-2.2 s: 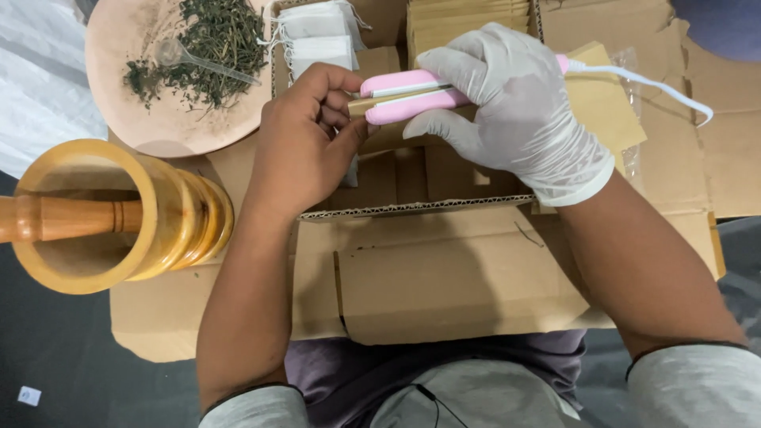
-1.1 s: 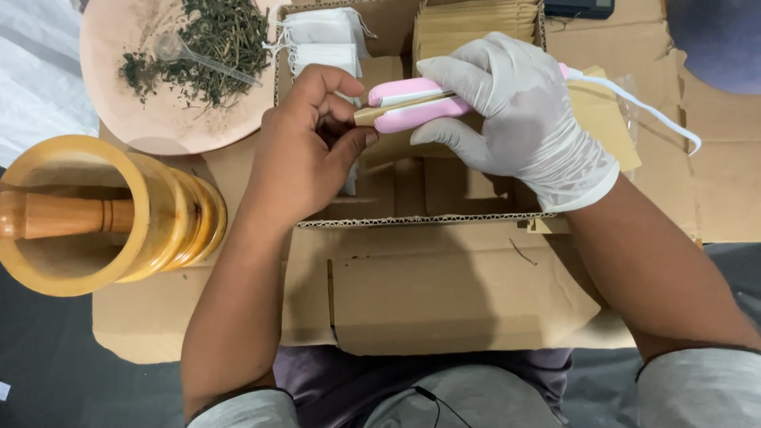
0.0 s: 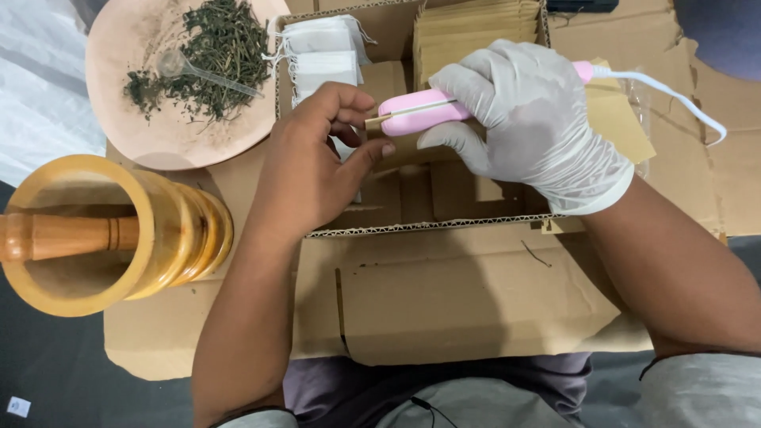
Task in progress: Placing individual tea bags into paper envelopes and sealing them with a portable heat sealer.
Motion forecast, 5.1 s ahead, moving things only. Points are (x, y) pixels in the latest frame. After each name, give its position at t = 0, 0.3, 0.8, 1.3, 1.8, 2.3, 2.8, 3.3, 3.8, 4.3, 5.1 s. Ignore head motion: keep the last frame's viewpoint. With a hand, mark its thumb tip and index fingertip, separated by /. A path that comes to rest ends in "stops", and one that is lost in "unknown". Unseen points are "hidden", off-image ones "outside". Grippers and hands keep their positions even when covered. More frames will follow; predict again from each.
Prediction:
pink handheld heat sealer: (440, 107) (444, 107) (449, 104) (452, 101) (455, 102) (452, 105) (454, 105) (453, 105) (450, 112) (450, 116) (454, 118)
left hand: (387, 146)/(371, 112) (392, 151)/(381, 120) (394, 160)/(382, 130) (392, 142)/(374, 102) (386, 135)/(380, 134) (386, 161)/(369, 147) (386, 162)/(374, 144) (386, 162)/(376, 143) (389, 161)/(373, 144) (386, 168)/(370, 141) (388, 156)/(380, 158)
right hand: (417, 119)/(450, 86) (417, 113)/(456, 91) (418, 113)/(457, 86) (419, 121)/(457, 83) (421, 124)/(460, 85) (418, 125)/(454, 82) (419, 128)/(454, 82) (420, 126)/(455, 81) (419, 134)/(451, 88) stops

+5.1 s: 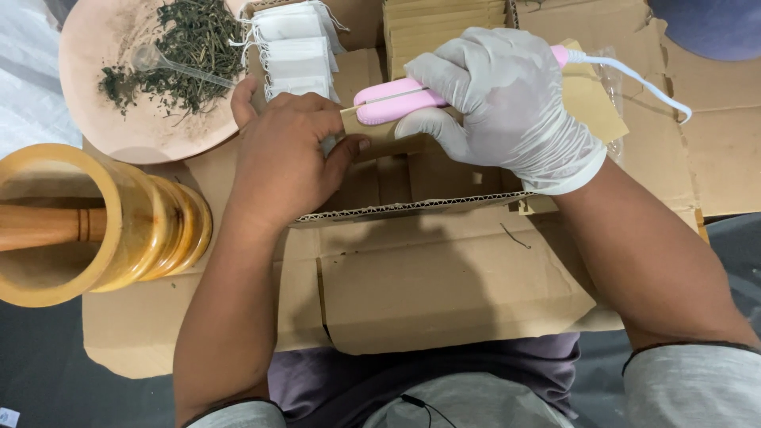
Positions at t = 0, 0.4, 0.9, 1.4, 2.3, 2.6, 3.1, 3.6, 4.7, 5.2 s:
pink handheld heat sealer: (420, 95) (418, 94) (423, 100) (413, 108) (413, 101) (412, 96) (404, 85) (403, 85) (408, 88) (406, 100)
brown paper envelope: (384, 136) (382, 136) (382, 138) (381, 112) (390, 140) (385, 138) (378, 128) (387, 141) (392, 141) (392, 150)
left hand: (360, 140)/(353, 142) (358, 142)/(363, 143) (352, 141)/(368, 133) (356, 148)/(363, 150) (365, 137)/(371, 102) (354, 132)/(367, 95) (357, 117)/(361, 94) (408, 118)/(386, 72) (389, 126)/(375, 76) (377, 140)/(368, 114)
right hand: (389, 117)/(423, 74) (387, 118)/(408, 54) (381, 130)/(410, 18) (374, 133)/(391, 52) (380, 123)/(410, 72) (388, 114)/(392, 38) (389, 107)/(412, 47) (391, 109)/(437, 77) (391, 114)/(416, 55) (388, 120)/(424, 78)

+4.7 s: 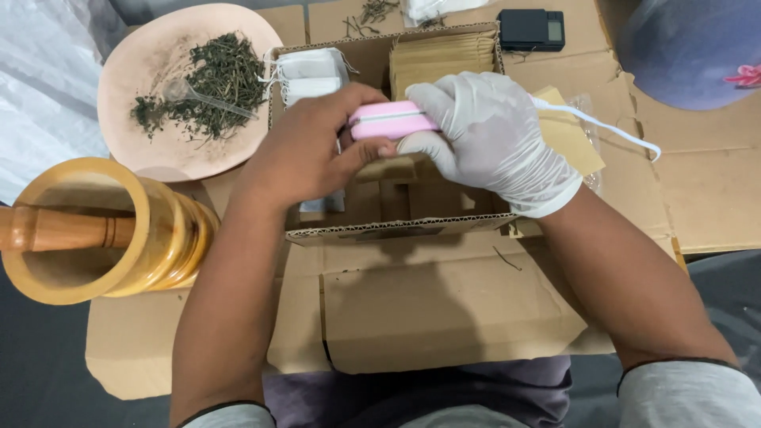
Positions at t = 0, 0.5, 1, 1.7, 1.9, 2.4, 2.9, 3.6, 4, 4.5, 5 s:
left hand: (394, 150)/(383, 109) (383, 163)/(375, 141) (383, 160)/(371, 145) stops
right hand: (396, 140)/(418, 93) (393, 146)/(425, 112) (393, 146)/(427, 117) (396, 146)/(414, 102) stops

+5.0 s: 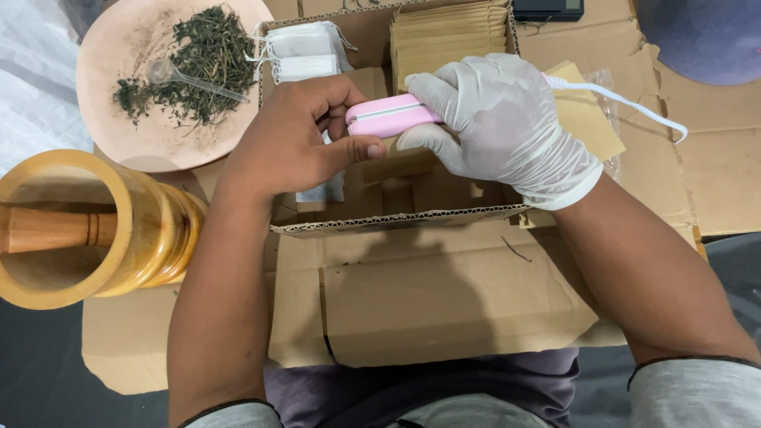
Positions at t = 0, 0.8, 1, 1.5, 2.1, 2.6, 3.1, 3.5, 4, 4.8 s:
left hand: (384, 150)/(364, 131) (382, 153)/(366, 130) (385, 155)/(367, 130) (383, 153)/(368, 130) (384, 143)/(369, 122) (383, 131)/(366, 117) (378, 129)/(365, 115) (380, 129)/(369, 117) (378, 131)/(369, 118) (378, 135)/(371, 121)
right hand: (400, 128)/(418, 82) (400, 129)/(418, 83) (398, 128)/(418, 87) (397, 129)/(423, 87) (401, 138)/(416, 92) (406, 129)/(429, 81) (404, 129)/(432, 83) (406, 129)/(431, 83) (405, 132)/(427, 82) (396, 134)/(434, 84)

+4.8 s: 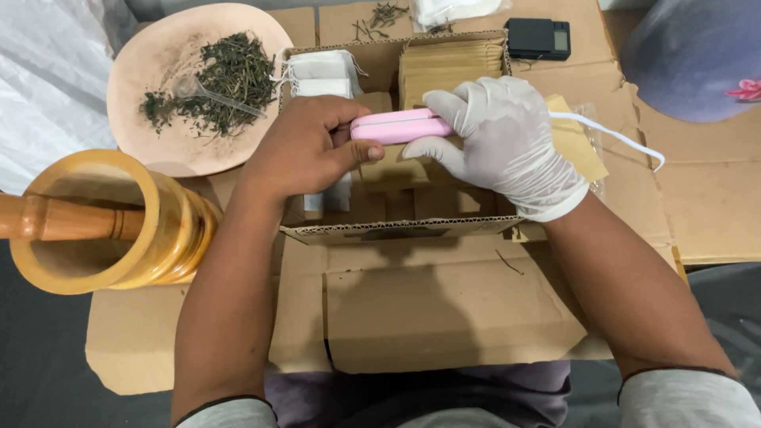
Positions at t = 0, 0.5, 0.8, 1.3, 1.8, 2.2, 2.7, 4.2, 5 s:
pink handheld heat sealer: (420, 124) (426, 108) (419, 103) (427, 120) (427, 128) stops
brown paper envelope: (394, 165) (389, 157) (388, 152) (398, 172) stops
left hand: (386, 149)/(380, 138) (377, 126)/(368, 131) (373, 119)/(363, 124) (381, 141)/(368, 144) (385, 143)/(372, 150) (386, 136)/(362, 130) (388, 137)/(343, 154) (388, 139)/(352, 156) (387, 137)/(353, 154)
right hand: (402, 149)/(437, 107) (421, 124)/(439, 73) (452, 129)/(426, 67) (452, 119)/(463, 113) (457, 120)/(465, 123) stops

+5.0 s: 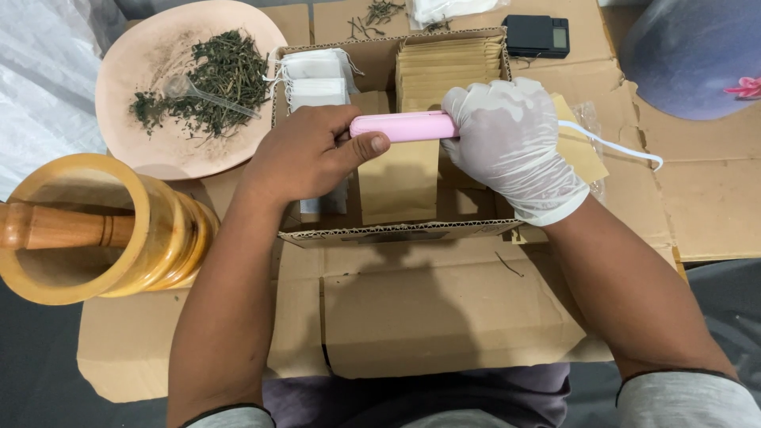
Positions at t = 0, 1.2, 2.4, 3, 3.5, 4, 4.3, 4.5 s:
pink handheld heat sealer: (427, 126) (427, 126) (429, 125) (430, 126) (431, 125) (430, 126) (433, 122) (448, 100)
brown paper envelope: (398, 180) (398, 180) (400, 179) (401, 177) (401, 177) (400, 175) (397, 163) (395, 158)
left hand: (385, 138)/(350, 155) (386, 138)/(349, 156) (387, 138)/(354, 156) (393, 135)/(359, 155) (391, 135)/(358, 155) (391, 145)/(356, 150) (382, 165)/(371, 110) (377, 159)/(365, 99)
right hand: (456, 124)/(462, 123) (455, 130)/(461, 122) (449, 121)/(459, 120) (446, 130)/(461, 126) (445, 123)/(460, 125) (451, 140)/(465, 128) (450, 129)/(460, 119) (458, 125)/(451, 93)

